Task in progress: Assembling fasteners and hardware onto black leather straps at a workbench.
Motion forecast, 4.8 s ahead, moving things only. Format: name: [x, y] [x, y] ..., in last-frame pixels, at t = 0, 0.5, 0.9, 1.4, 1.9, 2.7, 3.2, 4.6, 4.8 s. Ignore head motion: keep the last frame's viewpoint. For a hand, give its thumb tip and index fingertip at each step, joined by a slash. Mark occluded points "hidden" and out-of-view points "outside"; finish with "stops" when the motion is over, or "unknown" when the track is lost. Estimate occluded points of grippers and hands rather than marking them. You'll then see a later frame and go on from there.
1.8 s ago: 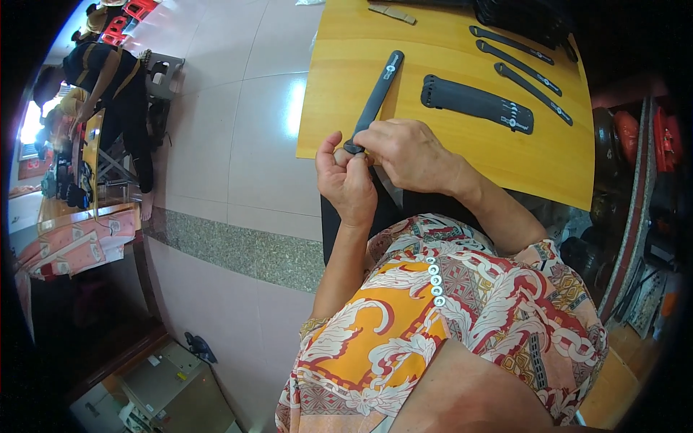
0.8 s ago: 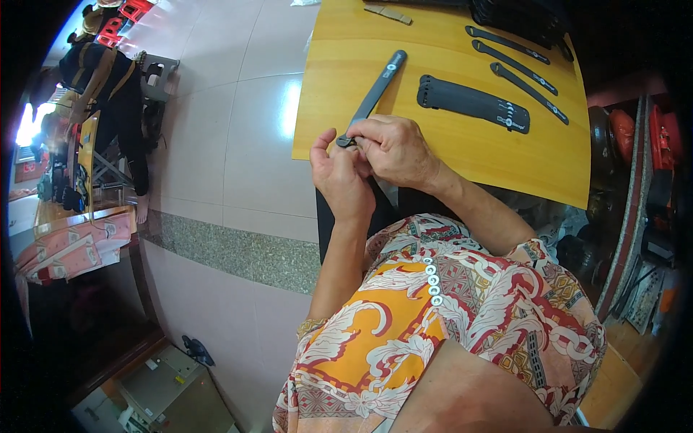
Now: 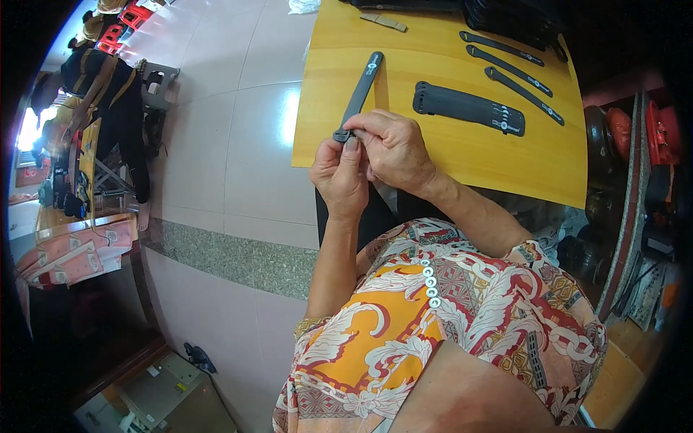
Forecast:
black strap with white logo: [360, 95] [362, 95] [363, 98] [370, 93] [378, 87] [367, 140] [367, 155] [519, 206] [470, 191]
black strap with white logo: hidden hidden hidden [335, 145] [337, 126] [365, 114] hidden [642, 144] [621, 148]
left hand: [349, 139]/[353, 142] [348, 147]/[351, 152] [332, 146]/[339, 145] [337, 153]/[342, 144] [345, 150]/[349, 152] [365, 167]/[369, 160] [315, 157]/[341, 129] [472, 229]/[476, 219] [441, 213]/[445, 207]
right hand: [362, 131]/[352, 126] [355, 126]/[350, 119] [356, 139]/[349, 123] [346, 143]/[342, 135] [344, 115]/[343, 113] [359, 89]/[365, 96] [341, 121]/[348, 119] [638, 150]/[636, 155] [629, 159]/[627, 160]

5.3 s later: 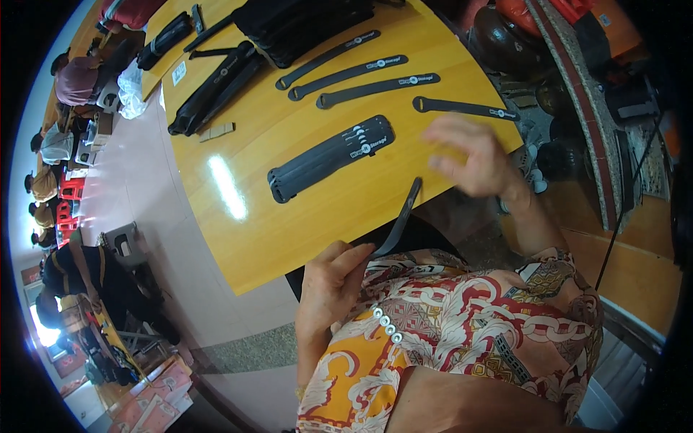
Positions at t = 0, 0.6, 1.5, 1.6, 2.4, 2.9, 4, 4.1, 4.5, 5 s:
black strap with white logo: [401, 223] [358, 191] [338, 173] [339, 173] [339, 174] [338, 173] [338, 168] [338, 168] [338, 168] hidden
black strap with white logo: [468, 108] [468, 108] [468, 108] [468, 108] [468, 108] [468, 108] [386, 206] [378, 208] [348, 191] [340, 181]
left hand: [360, 259]/[367, 250] [309, 222]/[308, 217] [281, 204]/[280, 202] [281, 203]/[281, 202] [280, 202]/[280, 203] [282, 200]/[276, 208] [343, 229]/[339, 219] [333, 231]/[331, 227] [301, 223]/[300, 220] [286, 207]/[284, 205]
right hand: [434, 165]/[431, 138] [422, 159]/[418, 156] [398, 141]/[399, 137] [398, 140]/[400, 136] [396, 142]/[402, 142] [396, 141]/[403, 138] [385, 212]/[377, 205] [382, 211]/[374, 202] [409, 159]/[403, 153] [400, 148]/[399, 141]

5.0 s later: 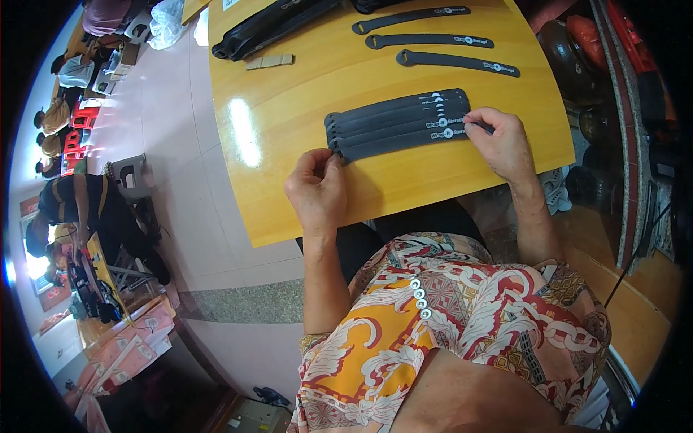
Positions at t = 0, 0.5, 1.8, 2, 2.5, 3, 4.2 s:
black strap with white logo: [459, 62] [459, 62] [459, 62] [459, 62] [458, 61] [444, 171] [405, 146]
left hand: [334, 158]/[331, 155] [329, 155]/[328, 156] [328, 153]/[320, 161] [326, 153]/[322, 157] [322, 173]/[315, 166] [380, 188]/[366, 160] [336, 161]/[333, 157]
right hand: [468, 127]/[468, 120] [467, 125]/[467, 120] [462, 123]/[473, 110] [470, 115]/[477, 107] [474, 66]/[471, 53] [469, 168]/[467, 162] [473, 122]/[473, 119]

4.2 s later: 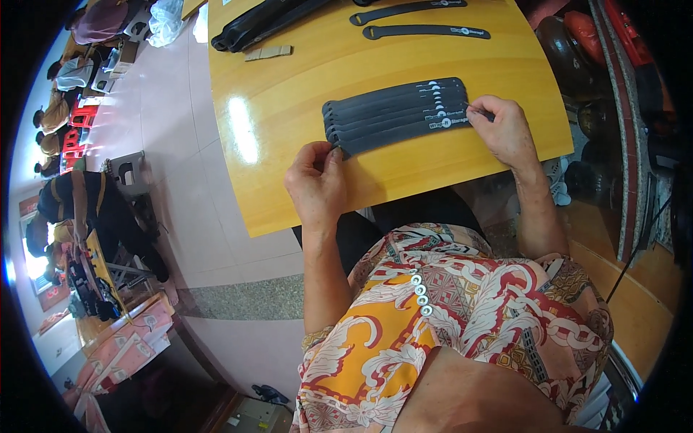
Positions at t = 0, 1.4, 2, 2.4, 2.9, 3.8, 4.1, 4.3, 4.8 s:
black strap with white logo: [427, 29] [427, 29] [425, 29] [446, 43] [419, 167] [405, 141] stops
left hand: [334, 150]/[330, 147] [328, 144]/[320, 150] [330, 163]/[321, 159] [332, 164]/[324, 156] [360, 177]/[359, 171] [331, 155]/[330, 154] stops
right hand: [470, 112]/[471, 109] [466, 114]/[473, 110] [443, 39]/[437, 32] [458, 44]/[455, 41] [455, 162]/[449, 153] [470, 121]/[470, 119] stops

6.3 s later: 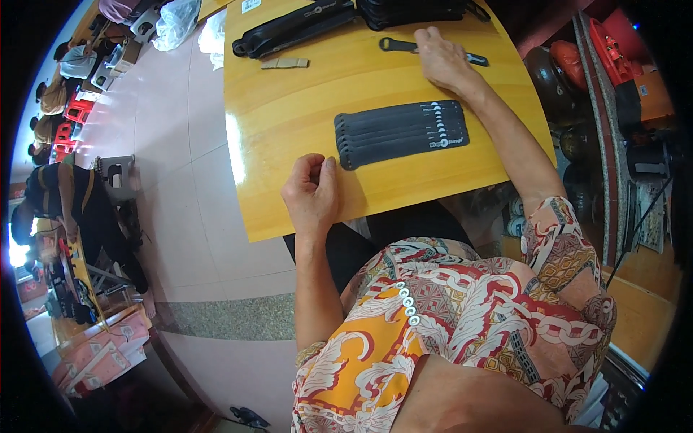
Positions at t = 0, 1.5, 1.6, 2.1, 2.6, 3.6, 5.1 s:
black strap with white logo: [433, 51] [407, 159] [408, 159] [410, 161] [408, 157] hidden hidden
small tan cardboard strip: [285, 64] [285, 64] [285, 64] [285, 64] [285, 64] [285, 64] [332, 146]
left hand: [329, 161]/[324, 162] [341, 167]/[336, 165] [342, 167]/[337, 165] [341, 167]/[336, 166] [339, 165]/[335, 165] [397, 146]/[382, 111] [325, 158]/[329, 132]
right hand: [432, 49]/[426, 42] [466, 145]/[465, 142] [466, 145]/[465, 142] [464, 145]/[464, 144] [464, 141]/[465, 141] [423, 103]/[428, 103] [420, 101]/[424, 106]

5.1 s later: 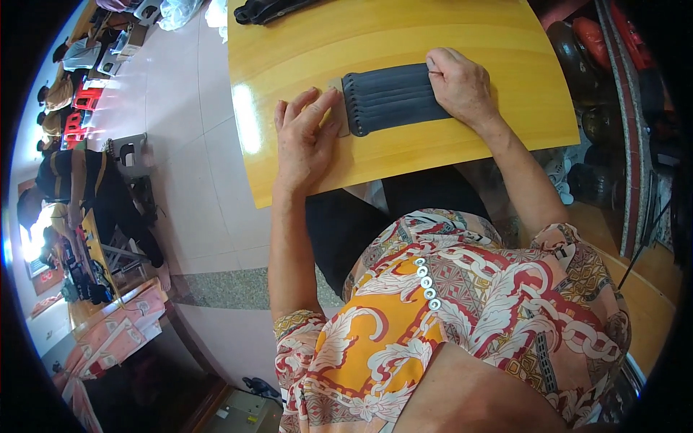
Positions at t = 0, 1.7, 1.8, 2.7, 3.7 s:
stack of overlapping black straps: [406, 95] [406, 95] [406, 95] [415, 94] [404, 41]
left hand: [334, 121]/[336, 94] [418, 123]/[402, 83] [425, 131]/[407, 90] [330, 124]/[324, 111] [316, 124]/[310, 108]
right hand: [433, 62]/[438, 68] [488, 71]/[491, 74] [483, 73]/[488, 76] [465, 61]/[476, 67] outside

